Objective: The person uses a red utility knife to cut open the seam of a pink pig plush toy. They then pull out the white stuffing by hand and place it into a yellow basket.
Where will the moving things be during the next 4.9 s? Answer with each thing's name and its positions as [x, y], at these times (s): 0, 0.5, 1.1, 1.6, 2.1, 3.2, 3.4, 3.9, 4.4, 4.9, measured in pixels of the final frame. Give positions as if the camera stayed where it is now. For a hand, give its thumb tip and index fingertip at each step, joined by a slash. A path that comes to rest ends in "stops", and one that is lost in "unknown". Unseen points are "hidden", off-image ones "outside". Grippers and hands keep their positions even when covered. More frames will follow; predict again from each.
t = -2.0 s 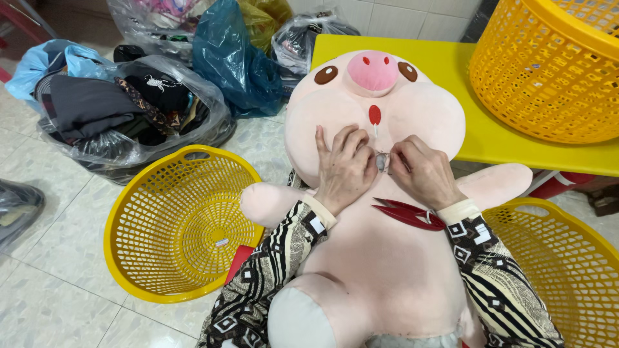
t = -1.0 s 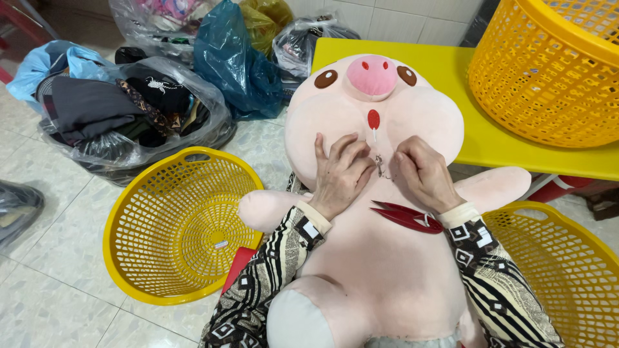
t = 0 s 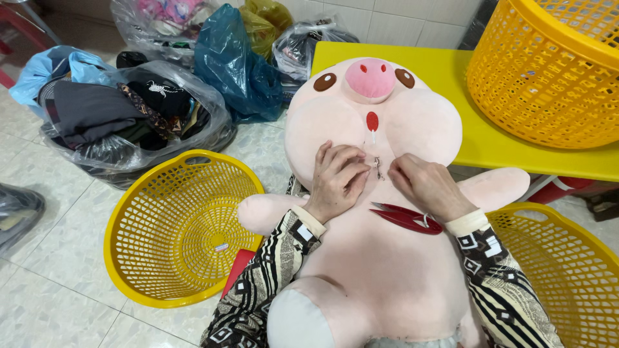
left hand: [366, 174]/[366, 170] [366, 174]/[365, 170] [364, 169]/[364, 164] [369, 168]/[370, 161] [372, 166]/[370, 160] [357, 173]/[364, 149] stops
right hand: [390, 174]/[396, 170] [388, 173]/[393, 170] [387, 170]/[387, 166] [381, 165]/[382, 160] [383, 164]/[382, 163] [378, 168]/[379, 158] [379, 164]/[381, 156] [382, 163]/[386, 158] [376, 167]/[376, 159] [395, 162]/[393, 161]

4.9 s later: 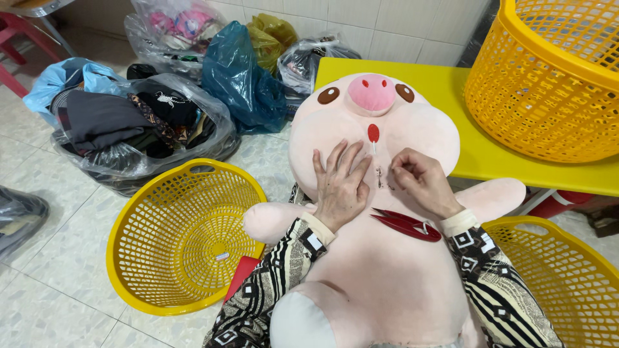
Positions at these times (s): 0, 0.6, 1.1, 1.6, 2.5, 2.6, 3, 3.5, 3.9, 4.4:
left hand: [361, 182]/[368, 158] [365, 180]/[362, 175] [362, 181]/[364, 176] [371, 184]/[372, 156] [371, 189]/[371, 155] stops
right hand: [397, 171]/[395, 171] [381, 184]/[388, 173] [389, 188]/[394, 185] [395, 179]/[394, 171] [385, 180]/[386, 172] [383, 182]/[383, 172] [383, 184]/[382, 175] [384, 180]/[386, 175] [383, 183]/[385, 177] [391, 175]/[394, 173]

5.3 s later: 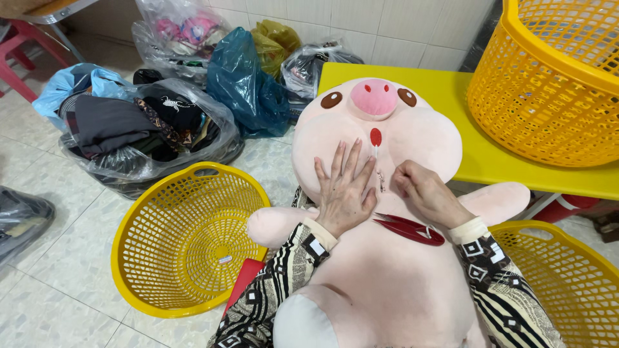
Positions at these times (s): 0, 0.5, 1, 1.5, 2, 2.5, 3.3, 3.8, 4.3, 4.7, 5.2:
left hand: [372, 192]/[373, 160] [380, 190]/[372, 162] [370, 185]/[367, 172] [371, 186]/[367, 173] [372, 186]/[367, 173] [372, 186]/[367, 172] [376, 184]/[370, 178] [373, 185]/[376, 180] [372, 190]/[369, 180] stops
right hand: [396, 177]/[398, 181] [408, 164]/[416, 161] [387, 179]/[383, 173] [382, 181]/[384, 174] [386, 178]/[387, 172] [383, 182]/[383, 175] [391, 179]/[389, 171] [398, 191]/[394, 187] [397, 186]/[399, 186] [387, 186]/[386, 179] [386, 185]/[385, 179]

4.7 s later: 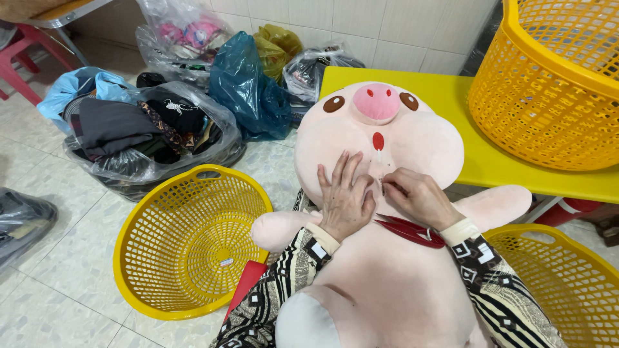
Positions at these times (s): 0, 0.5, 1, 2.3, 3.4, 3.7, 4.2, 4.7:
left hand: [370, 194]/[369, 183] [369, 195]/[370, 183] [368, 192]/[369, 172] [392, 239]/[412, 227] [356, 208]/[353, 203] [342, 181]/[340, 174] [378, 181]/[373, 179] [372, 181]/[371, 180]
right hand: [388, 189]/[386, 182] [387, 188]/[385, 182] [401, 169]/[401, 170] [442, 228]/[444, 209] [486, 189]/[484, 176] [447, 196]/[445, 188] [394, 183]/[399, 181] [391, 178]/[394, 176]

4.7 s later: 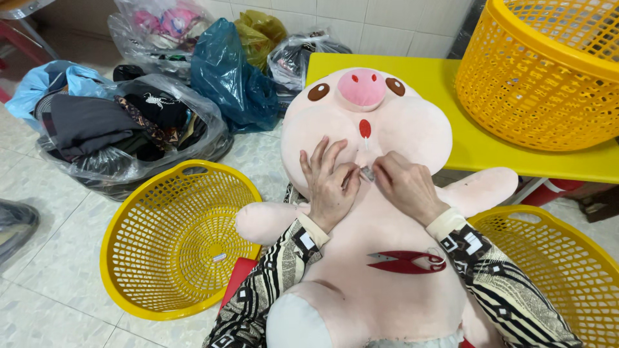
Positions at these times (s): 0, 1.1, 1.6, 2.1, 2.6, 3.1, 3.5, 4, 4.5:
pink pig plush toy: [372, 217] [375, 214] [343, 213] [358, 192] [378, 171] [404, 224] [362, 200] [352, 118] [352, 189]
red thread snips: [407, 262] [447, 203] [407, 140] [409, 95] stops
left hand: [356, 174]/[355, 172] [339, 187]/[306, 139] [293, 197]/[230, 158] [228, 194]/[227, 160] [325, 213]/[314, 174] [329, 194]/[322, 171] [328, 191]/[324, 180] [360, 149]/[360, 126] [348, 224]/[347, 213]
right hand: [375, 169]/[378, 167] [448, 218]/[440, 197] [405, 145]/[410, 146] [507, 177]/[503, 193] [463, 202]/[453, 204] [446, 207]/[439, 206] [430, 210]/[423, 208] [406, 151]/[412, 128] [366, 227]/[365, 221]

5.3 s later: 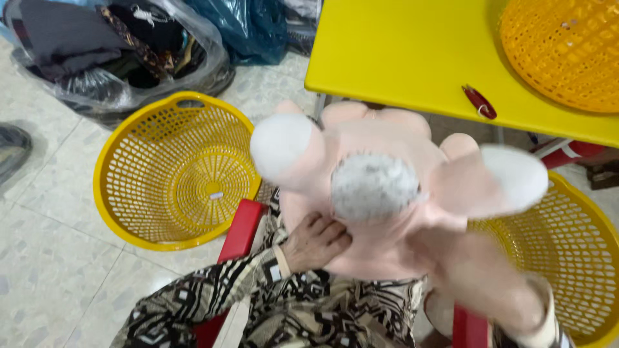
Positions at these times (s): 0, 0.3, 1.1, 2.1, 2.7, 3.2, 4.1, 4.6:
pink pig plush toy: [375, 193] [368, 203] [377, 217] [391, 225] [388, 228] [385, 224] [390, 225] [383, 229]
yellow plastic basket: [179, 171] [179, 171] [193, 188] [207, 178] stops
tuft of white stuffing: hidden hidden hidden hidden [357, 204] [263, 170] [242, 167] [242, 167]
left hand: [339, 242]/[344, 234] [355, 265]/[348, 240] [285, 195]/[270, 172] [379, 232]/[394, 216] [359, 213]/[368, 211] [242, 161]/[244, 155] [400, 253]/[377, 174] [406, 243]/[418, 207]
right hand: [416, 253]/[400, 243] [387, 199]/[407, 165] [394, 261]/[426, 233] [367, 248]/[412, 184] [362, 223]/[366, 200] [362, 217]/[368, 203] [405, 231]/[412, 195] [402, 225]/[399, 218]

